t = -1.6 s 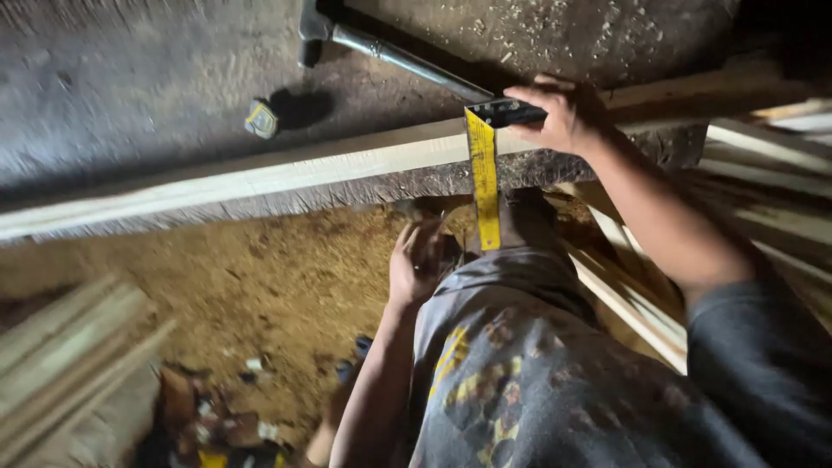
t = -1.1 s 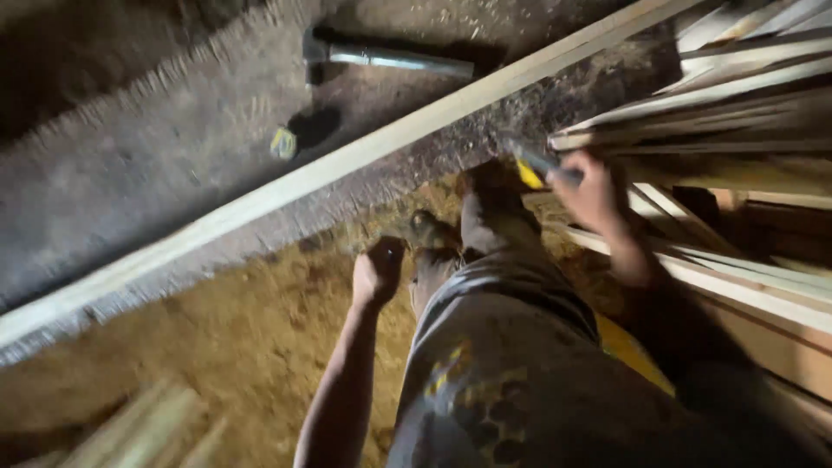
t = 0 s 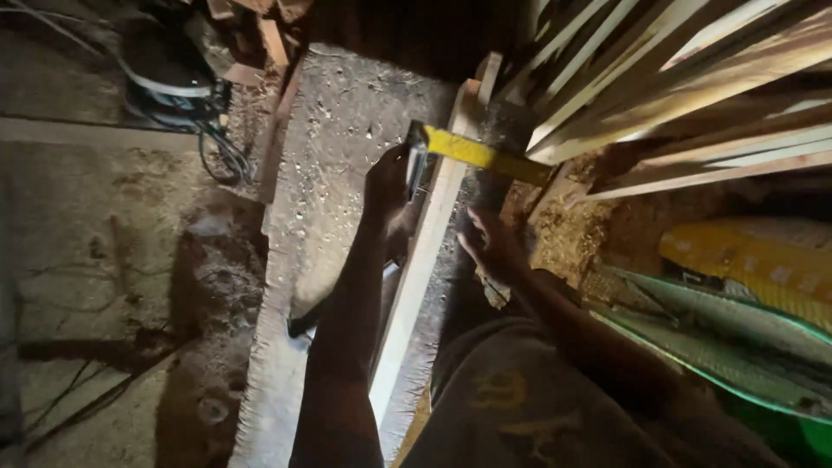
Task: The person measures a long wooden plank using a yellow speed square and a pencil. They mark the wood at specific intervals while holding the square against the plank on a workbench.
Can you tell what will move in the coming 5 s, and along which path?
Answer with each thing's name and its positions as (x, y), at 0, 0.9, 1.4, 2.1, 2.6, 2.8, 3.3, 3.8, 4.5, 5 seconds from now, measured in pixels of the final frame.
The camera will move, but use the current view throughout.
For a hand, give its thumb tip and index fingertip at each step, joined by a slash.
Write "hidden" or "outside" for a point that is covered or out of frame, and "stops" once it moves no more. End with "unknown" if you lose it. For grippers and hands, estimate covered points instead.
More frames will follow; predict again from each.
yellow try square with black handle: (462, 149) (480, 97) (478, 105) (473, 111) (480, 117) (483, 122) (482, 111) (486, 128) (485, 134) (481, 123)
green pencil: hidden (423, 96) (422, 106) (420, 108) (422, 112) (423, 109) (423, 109) (401, 61) (389, 65) (391, 34)
left hand: (411, 168)/(410, 158) (428, 107)/(429, 99) (427, 114)/(430, 112) (426, 122)/(424, 107) (428, 118)/(426, 111) (430, 116)/(430, 107) (431, 115)/(432, 105) (396, 72)/(416, 45) (407, 49)/(413, 61) (423, 34)/(429, 22)
right hand: (459, 236)/(469, 209) (453, 109)/(442, 84) (458, 115)/(439, 85) (451, 131)/(441, 108) (458, 150)/(450, 113) (459, 164)/(451, 122) (456, 137)/(445, 103) (459, 145)/(449, 117) (457, 154)/(449, 131) (447, 132)/(453, 111)

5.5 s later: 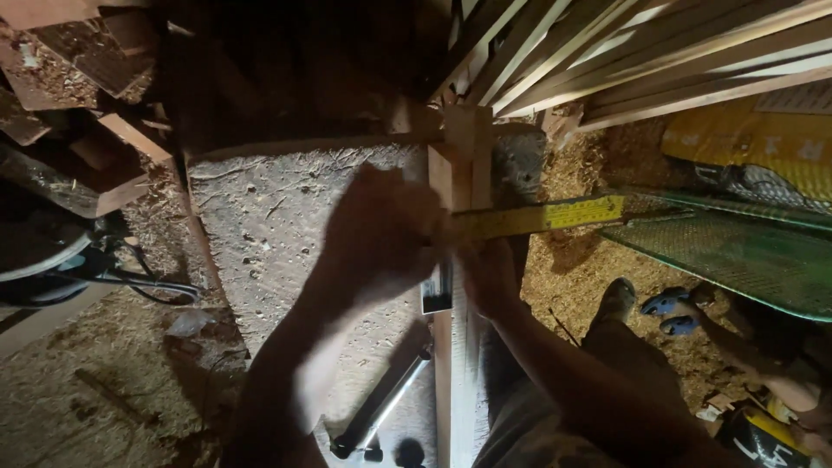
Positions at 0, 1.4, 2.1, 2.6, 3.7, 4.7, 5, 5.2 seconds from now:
yellow try square with black handle: (501, 222) (492, 223) (494, 224) (505, 223) (489, 223) (491, 205) stops
green pencil: hidden (417, 267) (419, 265) hidden (345, 261) (412, 244) stops
left hand: (447, 240)/(425, 238) (442, 269)/(427, 255) (438, 261)/(430, 257) (485, 228)/(461, 232) (384, 229)/(397, 244) (429, 245)/(431, 246) (426, 244)/(434, 250) (419, 243)/(418, 229)
right hand: (434, 226)/(449, 256) (443, 233)/(444, 237) (446, 243)/(451, 215) (452, 251)/(443, 223) (442, 247)/(445, 239) (436, 223)/(444, 204) stops

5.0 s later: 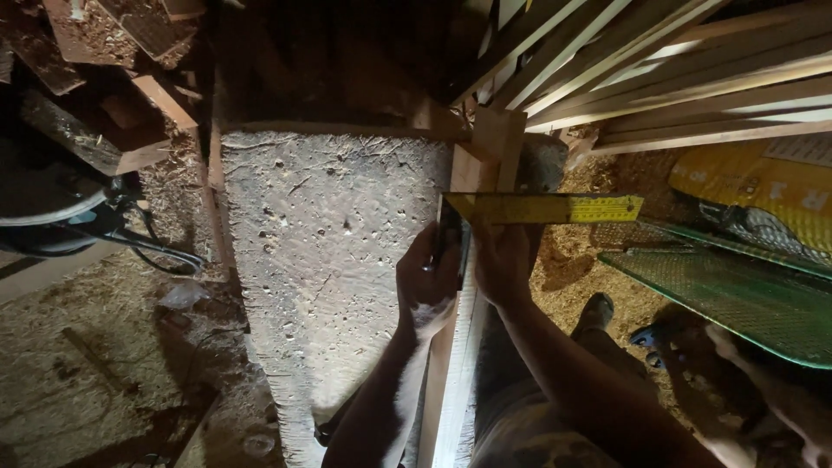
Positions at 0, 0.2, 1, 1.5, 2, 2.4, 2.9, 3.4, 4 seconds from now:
yellow try square with black handle: (514, 208) (515, 207) (511, 209) (504, 203) (312, 226) (341, 251) stops
green pencil: (434, 234) (433, 231) (400, 229) (372, 227) hidden hidden hidden outside outside
long pale wooden plank: (454, 344) (454, 344) (454, 344) (454, 344) (454, 344) (454, 344) (454, 344) (454, 344) (406, 466)
left hand: (447, 235)/(453, 243) (441, 233)/(442, 219) (483, 175)/(448, 207) (402, 221)/(396, 183) (323, 296)/(324, 293) (381, 443)/(374, 421) (561, 442)/(562, 441) outside outside
right hand: (465, 216)/(477, 195) (465, 216)/(474, 199) (465, 235)/(467, 221) (477, 231)/(460, 214) (588, 308)/(585, 265) (669, 285)/(672, 266) (797, 294)/(799, 287) (602, 367)/(600, 349) (496, 463)/outside

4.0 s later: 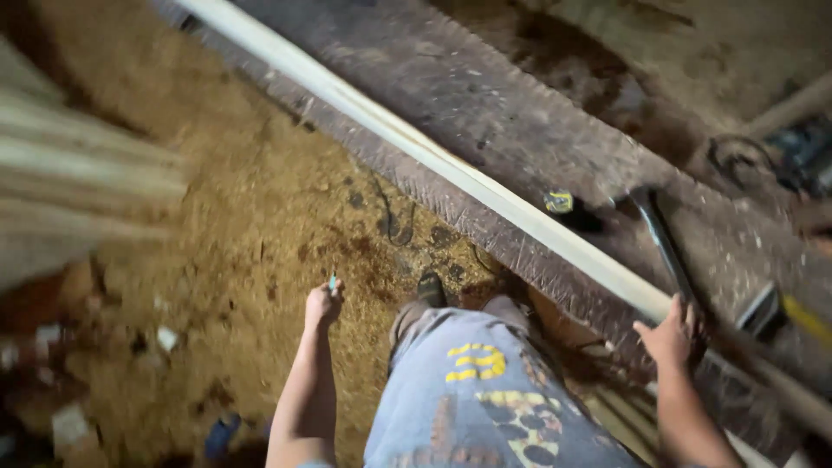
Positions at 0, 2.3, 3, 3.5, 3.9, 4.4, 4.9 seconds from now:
yellow try square with black handle: (788, 308) (788, 308) (788, 308) (774, 290) (566, 153) (255, 77) outside
green pencil: (333, 283) hidden (443, 204) (483, 211) (361, 269) (195, 332) (164, 232)
long pale wooden plank: (468, 179) (436, 195) (462, 246) (449, 211) (261, 39) stops
left hand: (340, 285)/(339, 294) (443, 187)/(451, 210) (468, 203)/(435, 189) (494, 209)/(474, 199) (371, 261)/(363, 266) (201, 320)/(210, 326) (174, 225)/(181, 234)

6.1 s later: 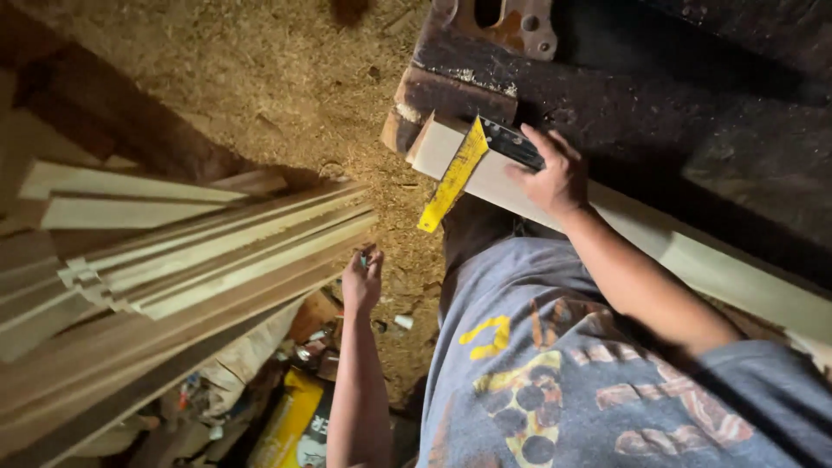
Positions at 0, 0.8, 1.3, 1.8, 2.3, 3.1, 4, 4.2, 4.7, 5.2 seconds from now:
yellow try square with black handle: (464, 161) (446, 156) (445, 158) (451, 151) (452, 150) (449, 151) (444, 158) stops
green pencil: (364, 260) (361, 237) (378, 191) (413, 175) (415, 165) (381, 143) (381, 179) (370, 189) (404, 170) (403, 170)
left hand: (379, 254)/(372, 245) (371, 229)/(375, 226) (384, 175)/(398, 167) (423, 169)/(427, 158) (429, 156)/(427, 149) (437, 169)/(404, 146) (402, 164)/(387, 135) (377, 165)/(391, 135) (415, 154)/(420, 148) (417, 155)/(421, 147)
right hand: (504, 156)/(523, 128) (488, 151)/(505, 118) (490, 152)/(505, 119) (491, 154)/(506, 120) (490, 154)/(504, 121) (488, 154)/(503, 119) (446, 152)/(482, 119) (441, 159)/(483, 119) (437, 154)/(479, 122) (470, 140)/(473, 124)

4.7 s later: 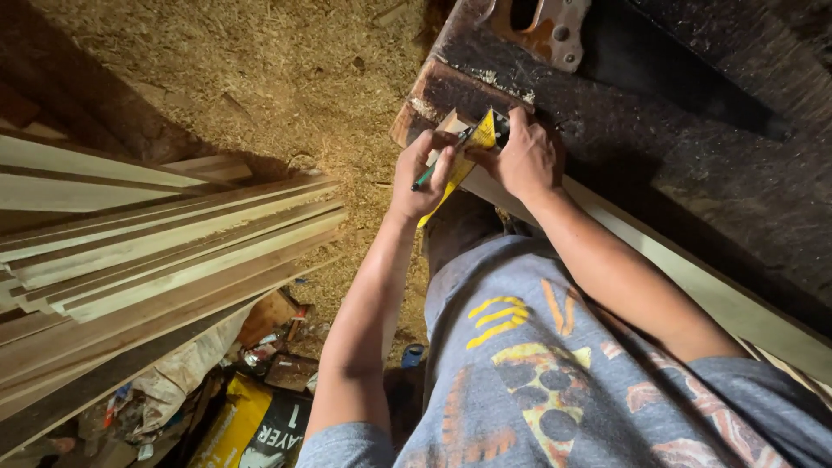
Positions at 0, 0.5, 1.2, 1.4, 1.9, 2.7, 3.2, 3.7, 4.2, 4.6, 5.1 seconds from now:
yellow try square with black handle: (473, 148) (473, 149) (467, 155) (476, 143) (467, 158) (451, 152) (449, 153) (448, 151) (466, 131) (456, 143) (460, 139)
green pencil: (439, 162) (440, 162) (407, 212) (441, 174) (392, 218) (385, 223) (380, 217) (378, 209) (433, 156) (409, 185) (430, 154)
left hand: (455, 147)/(458, 140) (457, 147)/(461, 140) (430, 193)/(430, 189) (463, 156)/(464, 149) (405, 207)/(408, 202) (395, 209)/(398, 204) (389, 204)/(392, 198) (388, 194)/(392, 186) (454, 142)/(454, 128) (429, 173)/(431, 161) (453, 137)/(456, 126)
right hand: (466, 149)/(509, 120) (505, 137)/(508, 121) (467, 148)/(509, 120) (468, 147)/(511, 122) (467, 147)/(506, 117) (454, 140)/(490, 115) (454, 140)/(490, 114) (453, 140)/(490, 114) (479, 126)/(494, 114) (454, 139)/(493, 108) (481, 127)/(498, 110)

